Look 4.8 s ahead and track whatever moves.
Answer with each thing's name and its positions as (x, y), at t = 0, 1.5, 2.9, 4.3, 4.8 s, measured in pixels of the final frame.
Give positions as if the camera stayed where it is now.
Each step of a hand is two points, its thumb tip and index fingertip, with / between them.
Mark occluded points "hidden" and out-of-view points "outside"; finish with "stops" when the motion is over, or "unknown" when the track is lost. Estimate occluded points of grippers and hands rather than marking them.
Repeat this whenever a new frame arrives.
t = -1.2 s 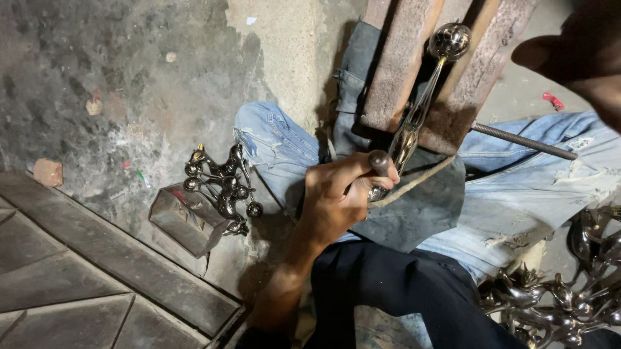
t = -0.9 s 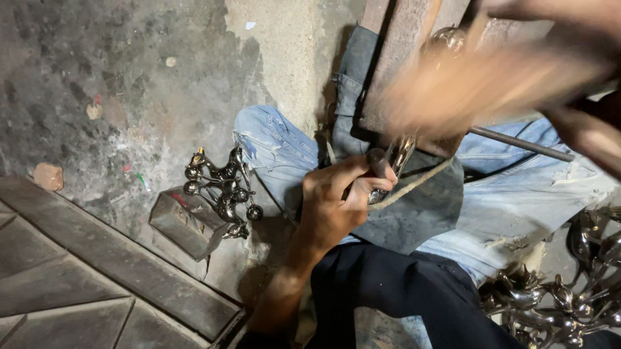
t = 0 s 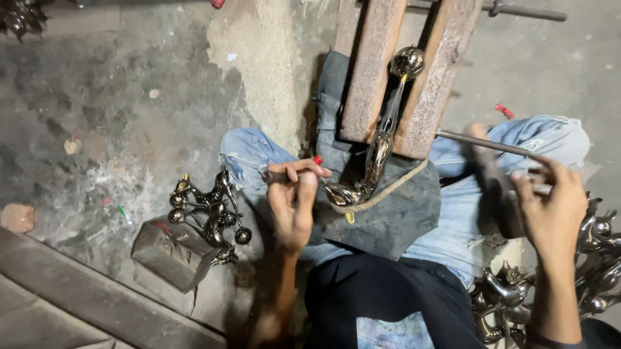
shiny metal deer figurine on a ball: (378, 150) (373, 172) (351, 175) (355, 217) (334, 204)
short steel punch: (283, 176) (295, 220) (281, 214) (306, 261) (264, 207)
wooden mallet: (495, 184) (401, 294) stops
left hand: (310, 179)/(300, 177) (336, 230)/(321, 202) (315, 214)/(293, 204) (344, 288)/(319, 270) (293, 220)/(272, 195)
right hand: (518, 176)/(538, 158) (369, 203)/(397, 149) (378, 224)/(393, 194) (418, 185)/(415, 180) (329, 169)/(331, 164)

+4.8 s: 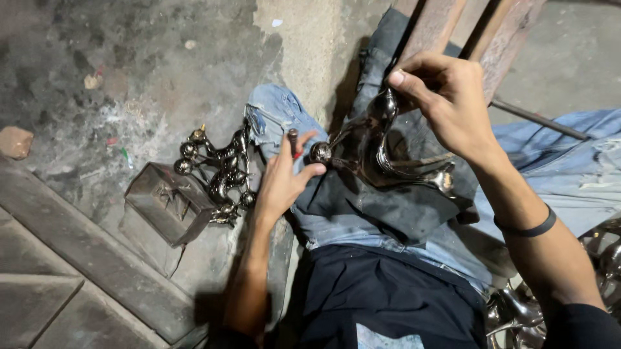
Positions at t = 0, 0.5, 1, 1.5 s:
shiny metal deer figurine on a ball: (374, 145) (355, 147) (346, 166) (354, 176)
short steel punch: (293, 142) (310, 136) (312, 156) (310, 161)
left hand: (321, 164)/(304, 131) (309, 145)/(307, 128) (303, 171)/(306, 152) (330, 174)/(327, 148)
right hand: (392, 78)/(392, 79) (358, 88)/(364, 88) (372, 106)/(371, 107) (370, 124)/(374, 125)

